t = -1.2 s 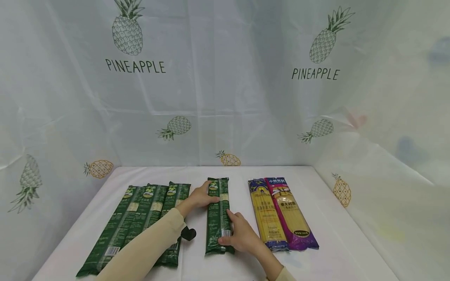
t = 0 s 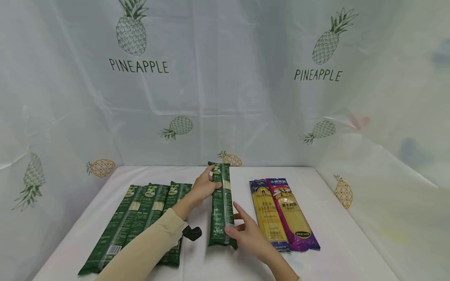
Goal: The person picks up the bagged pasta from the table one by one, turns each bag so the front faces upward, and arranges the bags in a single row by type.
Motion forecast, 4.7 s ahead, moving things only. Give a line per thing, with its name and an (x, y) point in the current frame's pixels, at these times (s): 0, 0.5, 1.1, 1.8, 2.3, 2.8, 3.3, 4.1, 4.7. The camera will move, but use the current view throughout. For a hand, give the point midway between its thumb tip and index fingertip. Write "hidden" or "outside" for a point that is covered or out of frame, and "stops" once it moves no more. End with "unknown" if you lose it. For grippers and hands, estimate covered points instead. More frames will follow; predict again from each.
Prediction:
green Olivoilà spaghetti bag with red label: (222, 204) (225, 205) (229, 200) (228, 203) (230, 202) stops
left hand: (219, 175) (221, 175) (225, 175) (225, 176) (226, 175) (226, 177) (230, 177) (228, 176) (226, 176)
right hand: (229, 217) (235, 215) (235, 213) (233, 214) (239, 209) stops

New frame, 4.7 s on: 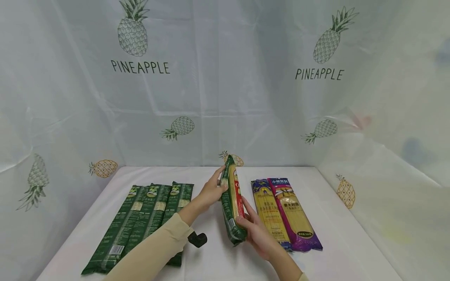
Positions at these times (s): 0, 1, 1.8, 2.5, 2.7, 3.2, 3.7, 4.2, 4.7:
green Olivoilà spaghetti bag with red label: (233, 201) (233, 200) (231, 203) (232, 204) (232, 204) (232, 206) (236, 212) (243, 215) (245, 216)
left hand: (228, 176) (229, 175) (224, 176) (224, 176) (224, 176) (222, 178) (226, 185) (234, 191) (237, 192)
right hand: (240, 207) (237, 210) (240, 210) (238, 210) (237, 211) (236, 210) (243, 219) (251, 221) (252, 224)

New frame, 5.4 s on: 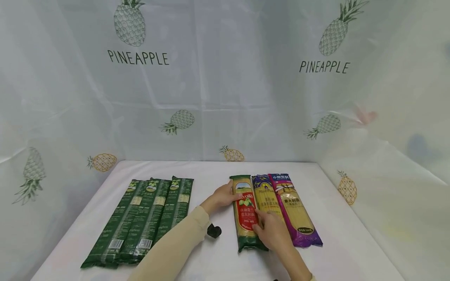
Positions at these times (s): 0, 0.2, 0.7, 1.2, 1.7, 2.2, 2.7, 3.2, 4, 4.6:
left hand: (238, 189) (239, 188) (238, 188) (237, 188) (232, 193) (199, 181) (170, 183) (170, 187) (175, 189) (181, 187)
right hand: (256, 221) (256, 222) (255, 222) (256, 222) (245, 222) (220, 230) (194, 227) (178, 228) (178, 230) (185, 227)

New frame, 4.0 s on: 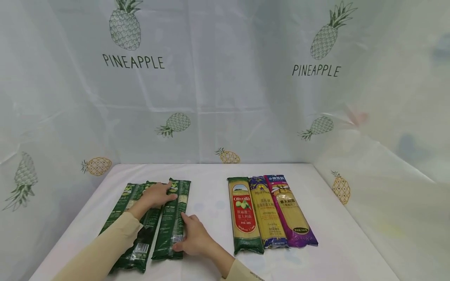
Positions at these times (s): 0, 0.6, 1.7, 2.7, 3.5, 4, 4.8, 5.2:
green Olivoilà spaghetti bag with red label: (173, 218) (179, 216) (211, 209) (221, 207) (221, 204) stops
left hand: (172, 192) (178, 190) (205, 180) (214, 174) stops
right hand: (175, 233) (182, 230) (217, 223) (233, 215) (229, 213) stops

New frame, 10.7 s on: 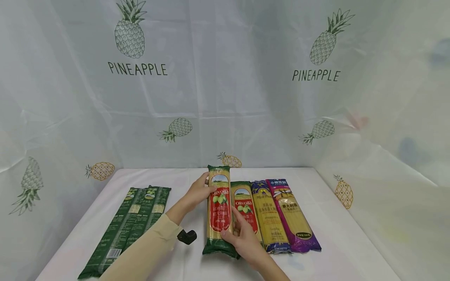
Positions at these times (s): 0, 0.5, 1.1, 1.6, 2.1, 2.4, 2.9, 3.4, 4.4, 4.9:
green Olivoilà spaghetti bag with red label: (219, 210) (218, 215) (218, 219) stops
left hand: (215, 181) (210, 184) (211, 189) (213, 190) (213, 192) (213, 192) (209, 193) (205, 195) (141, 195) (145, 198)
right hand: (226, 221) (223, 224) (223, 230) (225, 232) (226, 232) (227, 231) (226, 232) (222, 231) (158, 240) unknown

